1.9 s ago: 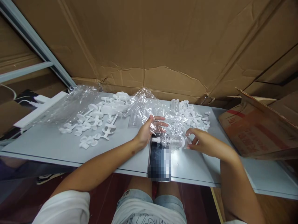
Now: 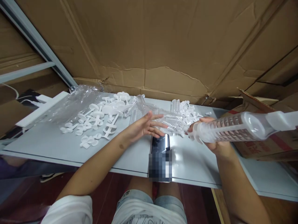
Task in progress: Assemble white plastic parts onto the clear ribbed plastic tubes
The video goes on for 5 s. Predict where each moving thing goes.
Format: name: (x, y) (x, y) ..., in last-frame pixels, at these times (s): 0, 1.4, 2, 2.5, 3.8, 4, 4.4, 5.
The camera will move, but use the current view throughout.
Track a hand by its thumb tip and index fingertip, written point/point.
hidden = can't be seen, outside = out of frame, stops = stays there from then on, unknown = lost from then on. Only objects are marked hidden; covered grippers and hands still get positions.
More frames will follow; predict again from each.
clear plastic bag: (159, 118) (156, 110) (157, 110) (158, 111) (155, 108) (156, 108) (160, 109) (162, 111)
clear ribbed tube with white plunger and nozzle: (233, 128) (187, 132) (184, 132) (187, 128) (169, 127) (167, 126) (167, 124) (162, 116)
left hand: (153, 110)/(166, 119) (154, 124)/(154, 123) (152, 120)/(154, 121) (150, 120)/(156, 121) (157, 125)/(162, 115) (157, 125)/(162, 114) (158, 127)/(167, 115) (162, 135)/(174, 124)
right hand: (206, 145)/(198, 121) (177, 143)/(175, 126) (178, 149)/(172, 130) (179, 143)/(176, 125) (179, 137)/(179, 128) (180, 139)/(178, 132) (178, 142)/(174, 132) (179, 136)/(171, 131)

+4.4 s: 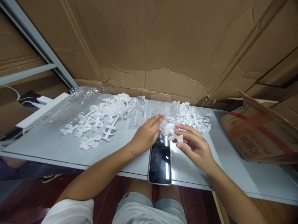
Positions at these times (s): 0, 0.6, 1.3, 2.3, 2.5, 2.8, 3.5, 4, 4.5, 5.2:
clear plastic bag: (160, 111) (162, 113) (172, 116) (159, 115) (159, 115) (160, 116) (160, 115) stops
clear ribbed tube with white plunger and nozzle: (167, 126) (162, 118) (173, 120) (160, 115) stops
left hand: (158, 129)/(167, 117) (162, 137)/(174, 125) (168, 148)/(183, 141) (145, 125)/(159, 114) (147, 126)/(160, 116) (150, 126)/(161, 116) stops
right hand: (178, 144)/(174, 134) (179, 138)/(171, 133) (180, 137)/(183, 118) (187, 123)/(187, 113) (191, 125)/(195, 117) (185, 129)/(187, 120) (187, 129)/(187, 125) (187, 126)/(187, 126) (191, 128)/(189, 125) (205, 130)/(200, 127)

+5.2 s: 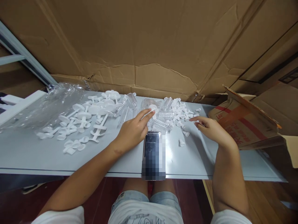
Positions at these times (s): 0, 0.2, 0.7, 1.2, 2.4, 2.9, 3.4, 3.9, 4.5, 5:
small white plastic nozzle: (182, 142) (182, 142) (182, 142) (182, 142) (182, 142) (182, 142) (182, 142) (182, 142) (182, 142) (187, 128)
small white plastic nozzle: (186, 134) (186, 134) (188, 127) (187, 125) (183, 128) hidden hidden hidden hidden hidden
left hand: (143, 124)/(153, 113) (143, 124)/(153, 113) (143, 124)/(153, 113) (143, 125)/(153, 114) (144, 125)/(154, 113) (146, 125)/(154, 109) (145, 124)/(154, 107) (146, 123)/(153, 107) (145, 122)/(152, 115) (145, 122)/(152, 115)
right hand: (195, 124)/(190, 122) (189, 134)/(191, 131) (187, 129)/(185, 127) (186, 127)/(183, 123) (185, 128)/(180, 129) (158, 121)/(156, 123) (153, 122)/(153, 115) (153, 117)/(154, 114) (185, 138)/(186, 136) (184, 128)/(184, 129)

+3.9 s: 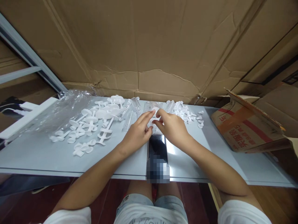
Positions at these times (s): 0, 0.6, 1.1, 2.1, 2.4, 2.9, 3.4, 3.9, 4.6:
small white plastic nozzle: (185, 145) (185, 145) (190, 131) hidden hidden hidden hidden hidden hidden
small white plastic nozzle: hidden hidden hidden (181, 128) (179, 129) (174, 134) (182, 126) hidden hidden
left hand: (150, 127)/(156, 111) (149, 126)/(155, 119) (149, 126)/(156, 118) (148, 125)/(155, 118) (148, 125)/(156, 118) (149, 125)/(156, 118) (150, 126)/(155, 111) (148, 126)/(150, 106) (148, 121)/(146, 103)
right hand: (156, 121)/(157, 117) (188, 141)/(189, 138) (187, 131)/(187, 132) (179, 132)/(179, 128) (181, 130)/(179, 132) (176, 136)/(172, 133) (182, 126)/(177, 126) (154, 124)/(151, 118) (162, 130)/(162, 131)

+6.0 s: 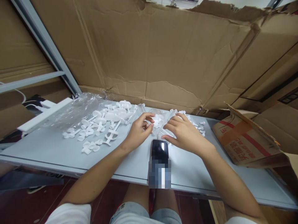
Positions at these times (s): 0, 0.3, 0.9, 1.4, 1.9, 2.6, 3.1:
left hand: (153, 125)/(154, 117) (154, 124)/(153, 119) (147, 129)/(153, 115) (158, 122)/(158, 119) (152, 117)/(151, 121) (151, 119)/(146, 124) (149, 118)/(146, 122)
right hand: (163, 137)/(165, 131) (166, 137)/(163, 125) (173, 123)/(172, 124) (175, 119)/(176, 121) (177, 120)/(178, 124) (183, 119)/(183, 123) (172, 126)/(168, 128)

